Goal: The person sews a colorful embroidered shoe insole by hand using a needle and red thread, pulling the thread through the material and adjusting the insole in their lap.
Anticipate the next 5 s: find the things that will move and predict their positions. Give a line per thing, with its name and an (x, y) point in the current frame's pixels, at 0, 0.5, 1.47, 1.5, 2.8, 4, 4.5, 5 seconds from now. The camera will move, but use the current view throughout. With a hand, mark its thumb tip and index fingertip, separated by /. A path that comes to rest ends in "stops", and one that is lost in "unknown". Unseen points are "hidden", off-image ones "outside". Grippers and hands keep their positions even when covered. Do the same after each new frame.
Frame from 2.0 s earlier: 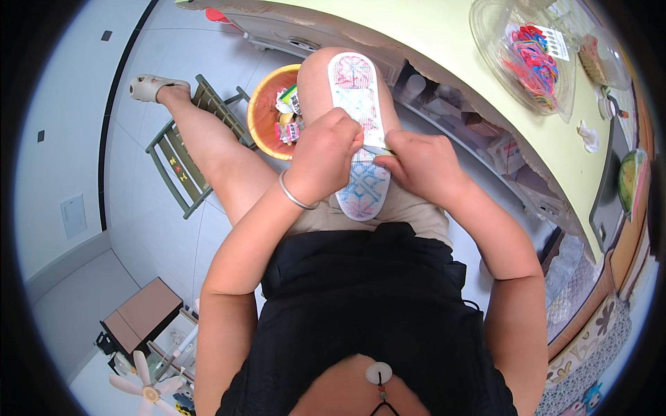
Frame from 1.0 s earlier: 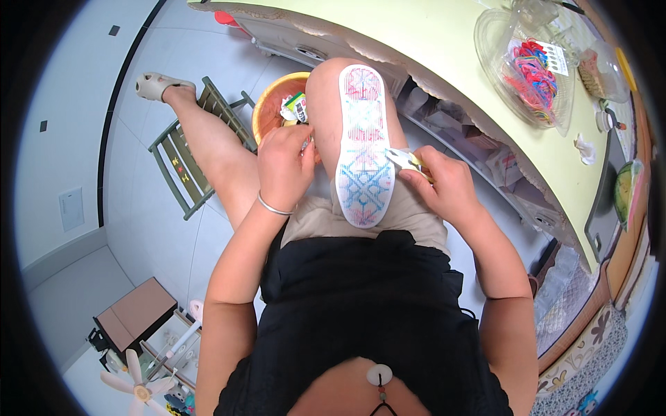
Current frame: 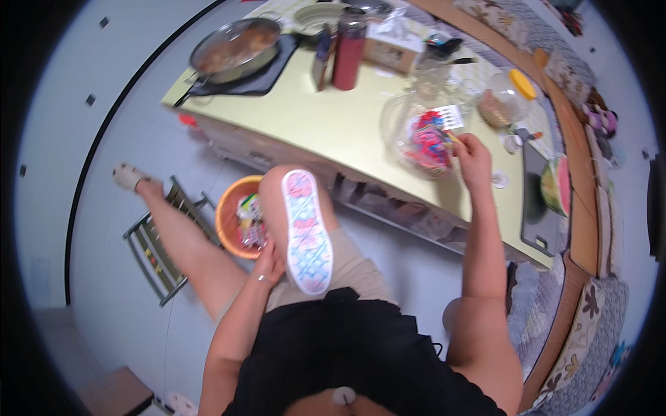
yellow thread snips: (452, 137) (453, 138) (410, 152) (410, 152) (410, 152) hidden hidden hidden
card of colorful embroidery threads: (434, 133) (434, 133) (434, 133) (434, 133) (439, 118) (430, 134) (422, 138) (431, 145)
strand of red thread: hidden hidden hidden hidden hidden (400, 89) (282, 105) (314, 164)
left hand: (270, 235)/(286, 233) (271, 245)/(281, 241) (287, 266)/(278, 255) (287, 266)/(278, 255) (394, 126)/(395, 121) (354, 25)/(353, 34) (73, 71)/(82, 72) (96, 217)/(98, 221)
right hand: (456, 144)/(454, 140) (457, 142)/(456, 139) (363, 221)/(358, 216) (364, 220)/(359, 215) (464, 100)/(462, 100) (462, 120)/(459, 118) (449, 122)/(449, 121) (444, 101)/(444, 90)

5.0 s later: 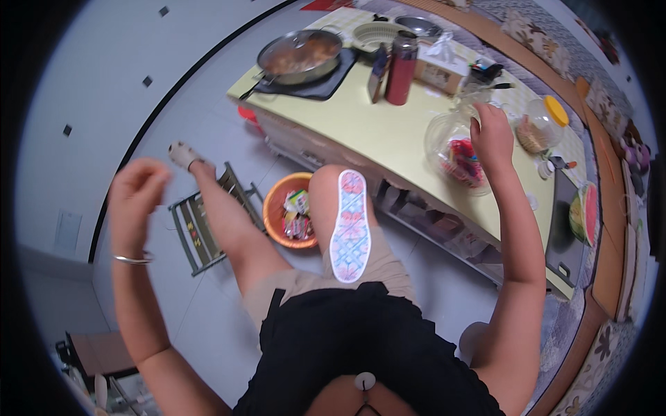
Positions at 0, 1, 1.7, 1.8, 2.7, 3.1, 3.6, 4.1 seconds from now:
strand of red thread: (362, 157) (396, 249) (402, 247) (402, 248) (273, 279) (267, 281) (261, 281) (260, 282)
left hand: (163, 171)/(163, 175) (254, 289)/(253, 292) (234, 303)/(233, 306) (226, 301)/(224, 304) (352, 239)/(350, 239) (343, 249)/(345, 246) (336, 256)/(340, 253) (337, 260)/(341, 255)
right hand: (477, 118)/(478, 107) (486, 205)/(478, 192) (468, 198)/(460, 181) (446, 206)/(439, 190) (371, 234)/(369, 232) (355, 236)/(352, 236) (343, 247)/(338, 246) (341, 251)/(340, 250)

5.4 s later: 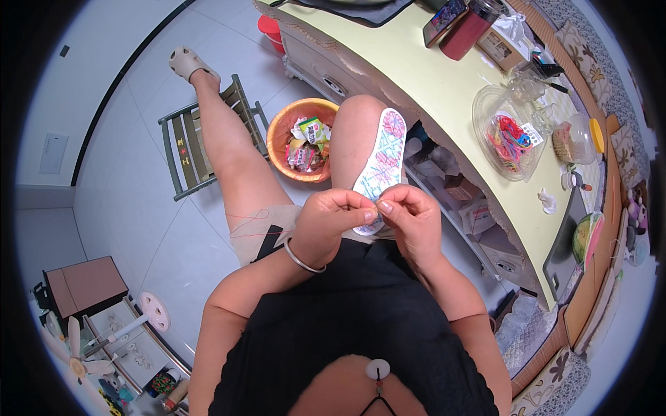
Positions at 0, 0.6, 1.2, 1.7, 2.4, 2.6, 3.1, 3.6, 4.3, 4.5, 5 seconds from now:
right hand: (383, 205)/(383, 202) (401, 194)/(399, 195) (388, 205)/(387, 205) (387, 207)/(385, 207) (388, 212)/(384, 211) (389, 212)/(385, 209) (388, 214)/(383, 205) (387, 210)/(384, 207) (391, 207)/(382, 199) (390, 209)/(383, 200) (384, 211)/(380, 204)

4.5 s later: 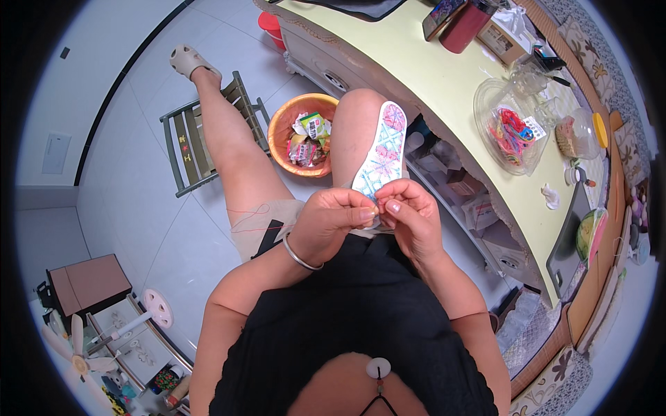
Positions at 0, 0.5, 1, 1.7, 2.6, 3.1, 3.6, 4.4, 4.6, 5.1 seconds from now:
left hand: (366, 210)/(370, 208) (367, 209)/(371, 208) (368, 210)/(373, 207) (373, 215)/(375, 206) (372, 218)/(374, 210) stops
right hand: (389, 202)/(382, 193) (383, 205)/(379, 197) (386, 200)/(381, 194) (381, 205)/(381, 201) (386, 204)/(383, 203) (403, 196)/(401, 194) (389, 205)/(389, 205) (389, 210)/(389, 210) (387, 211)/(388, 210) (387, 216)/(383, 199)

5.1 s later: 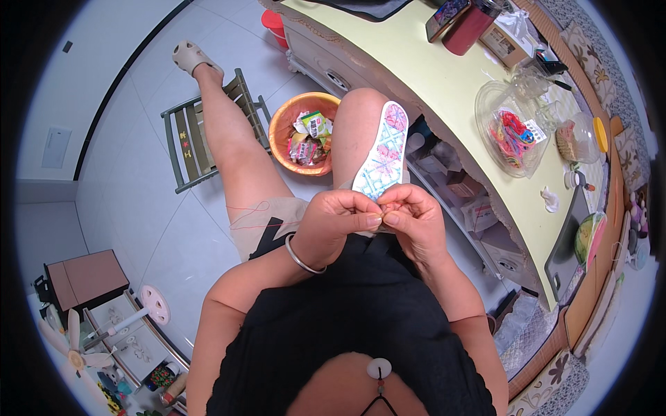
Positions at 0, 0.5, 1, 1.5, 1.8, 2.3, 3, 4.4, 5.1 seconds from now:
right hand: (388, 214)/(384, 198) (388, 207)/(384, 199) (391, 199)/(381, 193) (393, 205)/(382, 200) (389, 202)/(382, 202) (389, 206)/(386, 201) (391, 209)/(390, 207) (394, 208)/(392, 207) (391, 213)/(390, 213)

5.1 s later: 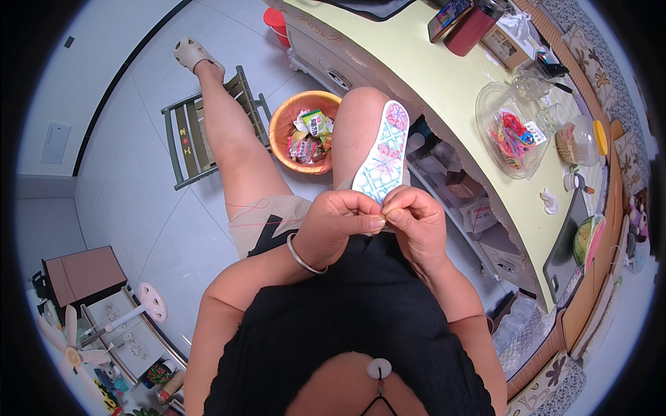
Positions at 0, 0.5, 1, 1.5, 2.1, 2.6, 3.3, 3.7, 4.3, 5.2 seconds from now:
sewing needle: hidden hidden hidden hidden hidden (382, 207) (383, 206) (384, 206) (389, 211) (395, 218)
right hand: (390, 211)/(390, 211) (389, 213)/(388, 202) (389, 210)/(389, 204) (397, 204)/(396, 196) (387, 206)/(387, 203) (386, 205)/(388, 204) (386, 205)/(391, 206) (388, 205)/(392, 207) (387, 204)/(387, 204) (402, 222)/(407, 223)

